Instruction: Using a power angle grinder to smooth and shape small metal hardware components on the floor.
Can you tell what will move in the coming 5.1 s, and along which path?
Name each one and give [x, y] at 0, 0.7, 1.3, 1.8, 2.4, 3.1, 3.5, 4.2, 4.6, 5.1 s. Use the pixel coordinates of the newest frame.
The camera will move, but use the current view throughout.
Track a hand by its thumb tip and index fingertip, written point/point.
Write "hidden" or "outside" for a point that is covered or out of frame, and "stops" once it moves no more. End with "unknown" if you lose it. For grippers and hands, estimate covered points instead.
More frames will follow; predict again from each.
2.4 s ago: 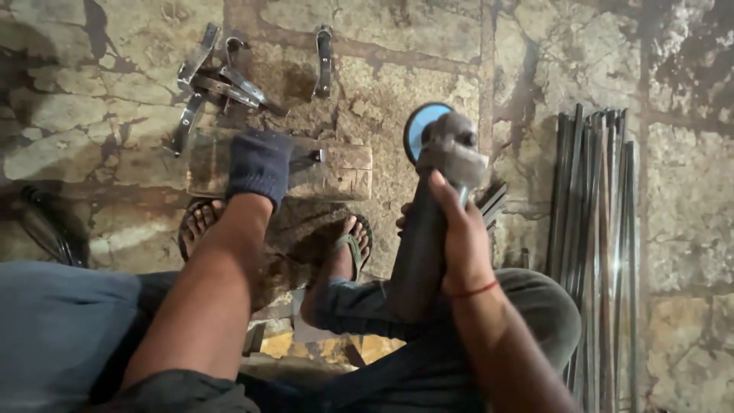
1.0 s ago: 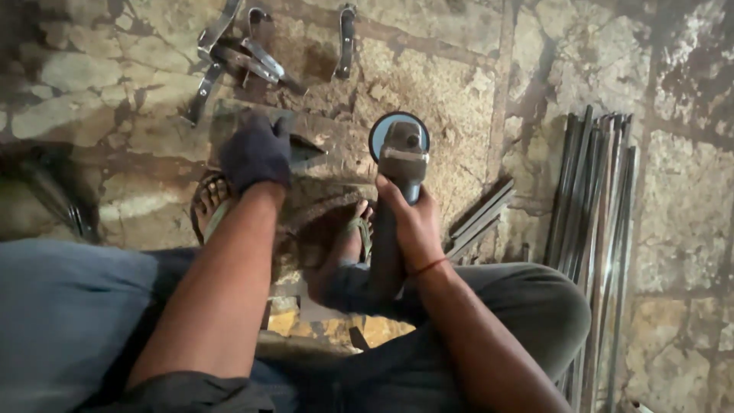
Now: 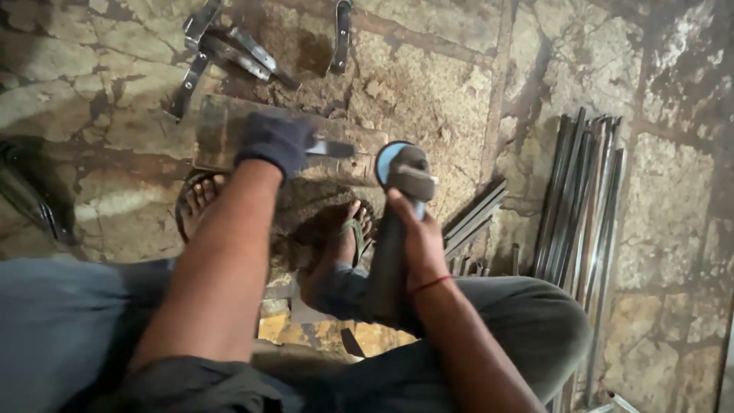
angle grinder with blue disc: [397, 218] [387, 208] [382, 212] [380, 207] [386, 217] [392, 211] [386, 211] [375, 207] [373, 208] [380, 202]
curved metal hook bracket: [312, 147] [342, 147] [345, 152] [341, 148] [341, 143] [346, 137] [343, 136] [349, 141] [346, 143] [342, 141]
left hand: [304, 138]/[302, 135] [338, 134]/[334, 136] [338, 136]/[333, 137] [337, 139]/[331, 141] [338, 136]/[327, 132] [323, 128]/[350, 113] [336, 119]/[333, 123] [342, 136]/[343, 128] [337, 130]/[343, 125] [333, 129]/[350, 117]
right hand: [398, 194]/[391, 206] [396, 187]/[377, 207] [379, 192]/[373, 204] [386, 184]/[371, 203] [393, 185]/[379, 205] [401, 183]/[384, 202] [396, 180]/[376, 202] [395, 180]/[367, 192] [387, 182]/[361, 195] [383, 174]/[372, 192]

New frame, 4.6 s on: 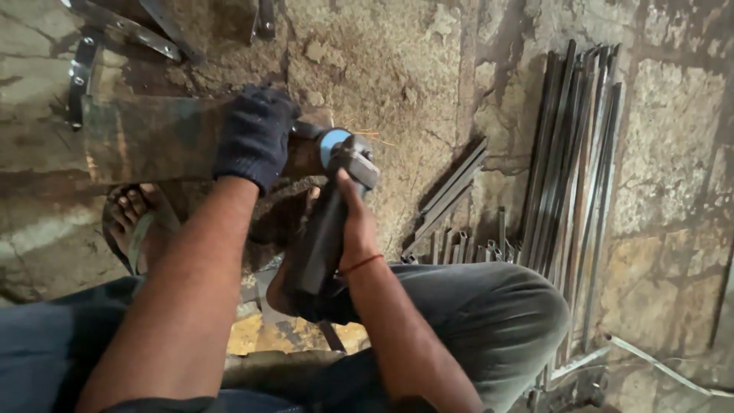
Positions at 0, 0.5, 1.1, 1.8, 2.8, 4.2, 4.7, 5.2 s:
angle grinder with blue disc: [335, 202] [344, 192] [354, 195] [341, 192] [326, 193] [360, 188] [331, 185] [306, 196]
curved metal hook bracket: [298, 128] [294, 127] [278, 128] [261, 129] [256, 133] [292, 105] [223, 124] [221, 135]
left hand: [285, 116]/[292, 109] [280, 115]/[298, 99] [250, 125]/[246, 118] [224, 122]/[223, 126] [232, 129]/[233, 132] [296, 117]/[293, 123] [219, 109]/[219, 126] [180, 134]/[178, 139]
right hand: [347, 171]/[321, 188] [341, 163]/[335, 181] [354, 165]/[350, 180] [332, 168]/[333, 177] [310, 175]/[318, 182] [353, 163]/[353, 173] [316, 169]/[323, 175] [291, 178]/[299, 182]

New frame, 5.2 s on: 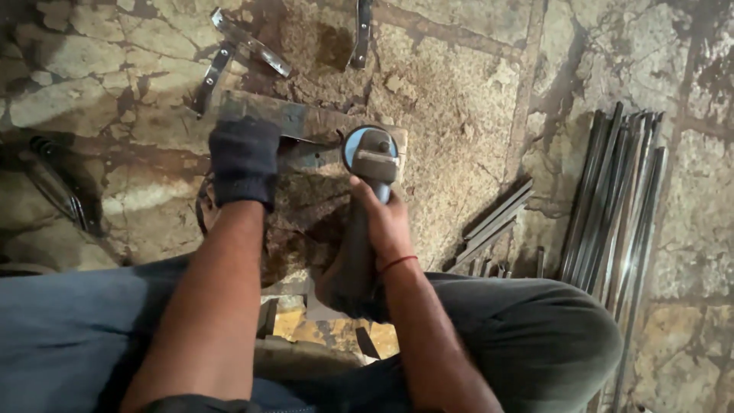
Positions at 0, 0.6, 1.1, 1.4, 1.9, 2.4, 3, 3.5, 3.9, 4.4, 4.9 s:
angle grinder with blue disc: [365, 201] [359, 195] [360, 194] [359, 192] [357, 198] [355, 206] [354, 196] [360, 208] [350, 208] [348, 211] [344, 209]
left hand: [259, 130]/[256, 135] [282, 140]/[280, 147] [281, 137]/[280, 142] [283, 135]/[283, 142] [278, 134]/[277, 141] [274, 137]/[274, 144] [282, 136]/[280, 142] [280, 137]/[279, 144] [281, 135]/[282, 140] [281, 140]/[280, 143] [281, 140]/[279, 147]
right hand: [357, 181]/[359, 188] [352, 169]/[352, 179] [354, 168]/[351, 181] [351, 170]/[350, 182] [349, 179]/[353, 185] [342, 191]/[351, 196] [338, 179]/[344, 188] [351, 183]/[351, 194] [345, 186]/[343, 194] [342, 191]/[339, 201] [334, 194]/[338, 199]

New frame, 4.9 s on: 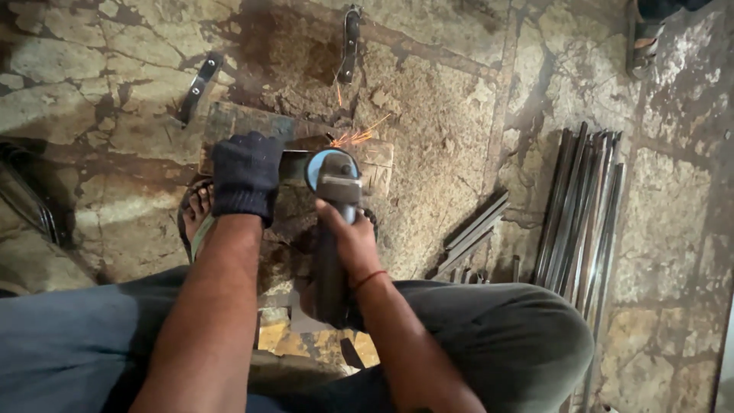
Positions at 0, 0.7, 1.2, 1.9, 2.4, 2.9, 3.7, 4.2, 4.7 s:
angle grinder with blue disc: [334, 220] [349, 204] [378, 215] [380, 205] [376, 206] [378, 201] [380, 207] [359, 215] [355, 213]
curved metal hook bracket: [290, 150] [294, 155] [299, 148] [300, 159] [290, 154] [300, 120] [291, 149] [294, 154] [291, 149]
left hand: [269, 151]/[266, 158] [274, 149]/[273, 154] [287, 152]/[279, 148] [285, 138]/[272, 163] [174, 135]/[151, 118] [307, 131]/[290, 136] [295, 142]/[285, 163] [278, 114]/[246, 83] [249, 135]/[253, 140]
right hand: [324, 205]/[327, 210] [342, 180]/[343, 187] [378, 187]/[369, 205] [380, 181]/[374, 191] [377, 181]/[371, 190] [379, 183]/[374, 190] [377, 189]/[375, 193] [355, 197]/[356, 201] [351, 192]/[349, 197]

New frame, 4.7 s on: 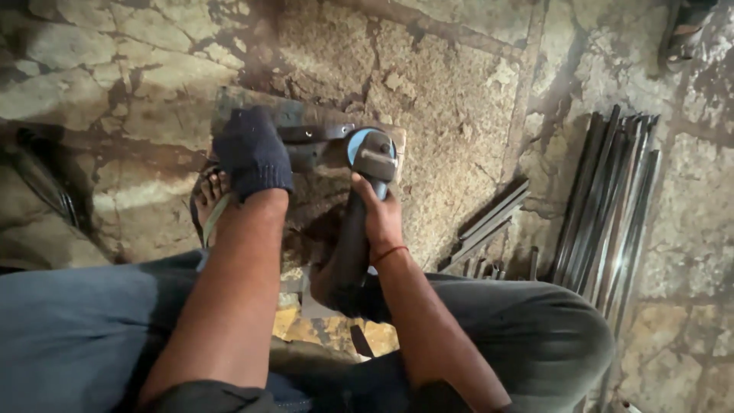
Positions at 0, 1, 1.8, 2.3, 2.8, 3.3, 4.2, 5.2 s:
angle grinder with blue disc: [364, 201] [357, 184] [346, 186] [327, 189] [336, 185] [369, 181] [321, 191] [338, 189]
left hand: [259, 120]/[262, 126] [264, 122]/[262, 131] [269, 123]/[269, 132] [275, 125]/[278, 131] [274, 126]/[274, 132] [270, 116]/[252, 104] [286, 131]/[269, 130] [286, 129]/[267, 125]
right hand: [359, 179]/[359, 184] [346, 170]/[350, 172] [333, 171]/[340, 173] [302, 177]/[329, 177] [310, 173]/[339, 173] [358, 162]/[368, 169] [298, 181]/[325, 177] [316, 172]/[341, 172]

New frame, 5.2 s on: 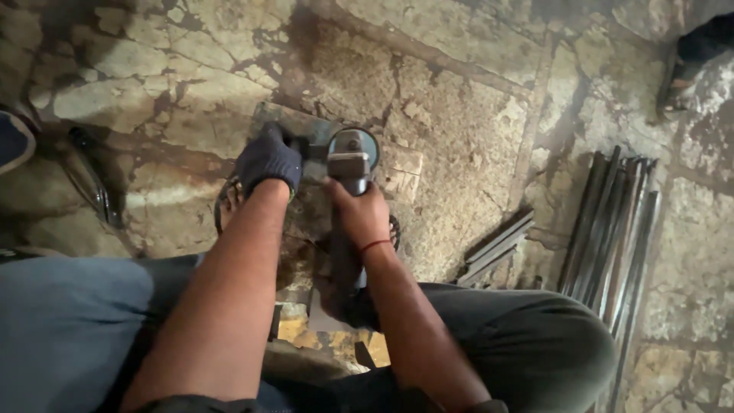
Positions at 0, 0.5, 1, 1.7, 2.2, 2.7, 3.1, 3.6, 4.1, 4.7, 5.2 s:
angle grinder with blue disc: [349, 201] hidden hidden [392, 200] [383, 190] [375, 187] [368, 185] [362, 184] [378, 182] [398, 195] [415, 194]
curved metal hook bracket: [318, 150] hidden hidden [330, 136] [323, 138] [326, 141] [327, 141] [325, 139] [326, 139] [331, 137] [345, 126]
left hand: [303, 143]/[285, 139] outside outside [314, 132]/[310, 133] [308, 129]/[309, 125] [310, 126]/[309, 125] [306, 124]/[306, 121] [304, 123]/[306, 123] [309, 126]/[304, 122] [314, 123]/[312, 117] [350, 129]/[340, 125]

